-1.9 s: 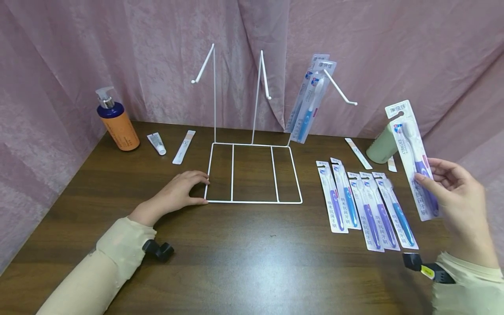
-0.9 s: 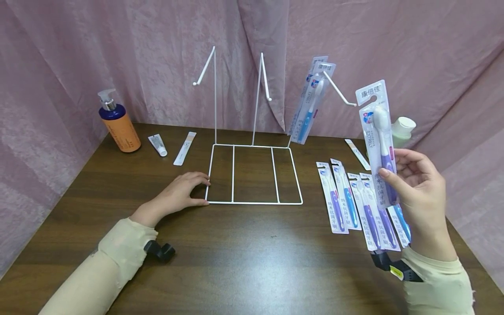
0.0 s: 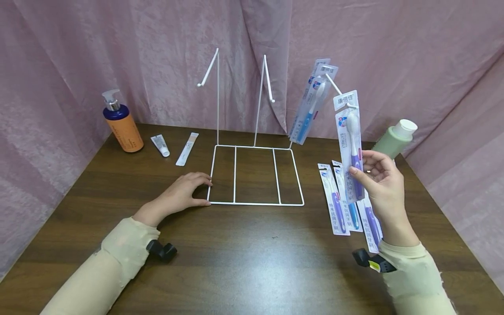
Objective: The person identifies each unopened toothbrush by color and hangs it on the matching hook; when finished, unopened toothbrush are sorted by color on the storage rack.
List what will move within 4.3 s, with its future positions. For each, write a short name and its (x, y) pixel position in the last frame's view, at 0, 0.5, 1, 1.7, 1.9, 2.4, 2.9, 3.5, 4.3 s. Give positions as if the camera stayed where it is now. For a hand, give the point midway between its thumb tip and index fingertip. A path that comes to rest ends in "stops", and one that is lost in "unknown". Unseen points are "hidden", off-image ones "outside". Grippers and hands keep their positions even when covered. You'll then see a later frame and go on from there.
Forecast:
packaged purple toothbrush: (350, 145) (338, 139) (329, 131) (322, 119) (321, 117) (319, 114) (319, 113) (315, 109) (315, 109)
right hand: (351, 161) (337, 155) (326, 145) (319, 133) (317, 131) (314, 128) (313, 128) (320, 127) (340, 131)

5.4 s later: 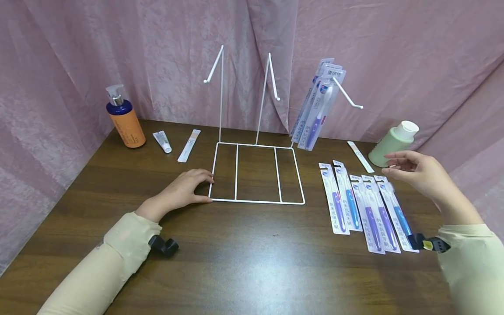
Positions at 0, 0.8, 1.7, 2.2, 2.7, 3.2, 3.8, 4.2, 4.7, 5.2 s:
packaged blue toothbrush: (397, 214) (397, 214) (397, 213) (397, 213) (399, 214) (403, 211) (413, 186) (417, 166) (402, 146) (338, 152)
right hand: (381, 165) (397, 195) (396, 212) (395, 214) (397, 213) (402, 210) (410, 192) (415, 177) (399, 164) (342, 169)

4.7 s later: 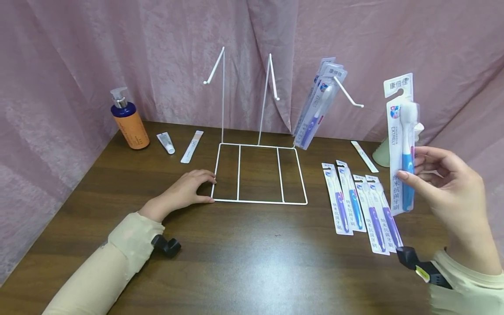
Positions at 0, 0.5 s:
packaged blue toothbrush: (402, 144) (336, 150)
right hand: (401, 164) (342, 169)

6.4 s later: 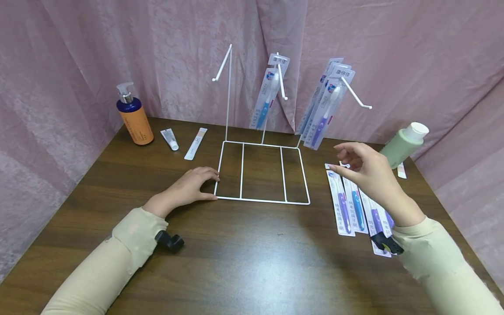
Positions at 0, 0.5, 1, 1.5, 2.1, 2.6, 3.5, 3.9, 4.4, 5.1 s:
packaged purple toothbrush: (389, 220) (389, 220) (389, 220) (389, 220) (389, 216) (389, 216) (395, 218) (395, 218) (397, 217) (403, 212)
right hand: (331, 159) (361, 175) (384, 188) (387, 200) (385, 210) (384, 211) (393, 214) (391, 213) (392, 212) (398, 208)

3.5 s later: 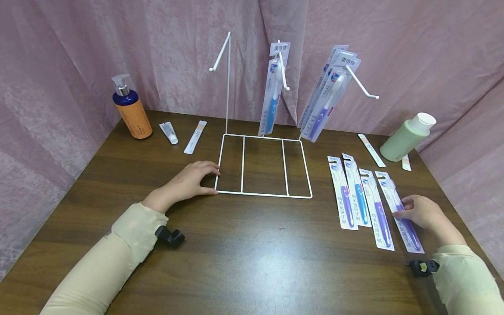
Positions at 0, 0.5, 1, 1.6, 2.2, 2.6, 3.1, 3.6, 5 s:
packaged purple toothbrush: (400, 213) (400, 212) (402, 212) (408, 207) (411, 187) (412, 168) (415, 148) (385, 135) (298, 130)
right hand: (397, 208) (395, 207) (396, 206) (403, 202) (410, 184) (412, 169) (413, 154) (385, 147) (302, 138)

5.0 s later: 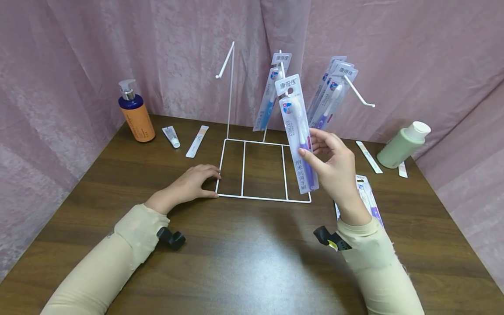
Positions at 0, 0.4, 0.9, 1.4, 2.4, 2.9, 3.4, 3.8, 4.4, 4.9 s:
packaged purple toothbrush: (298, 134) (289, 129) (284, 121) (279, 112) (276, 104) stops
right hand: (302, 142) (292, 137) (285, 129) (279, 119) (273, 113) (273, 112) (281, 116) (288, 125) (305, 143) (327, 160)

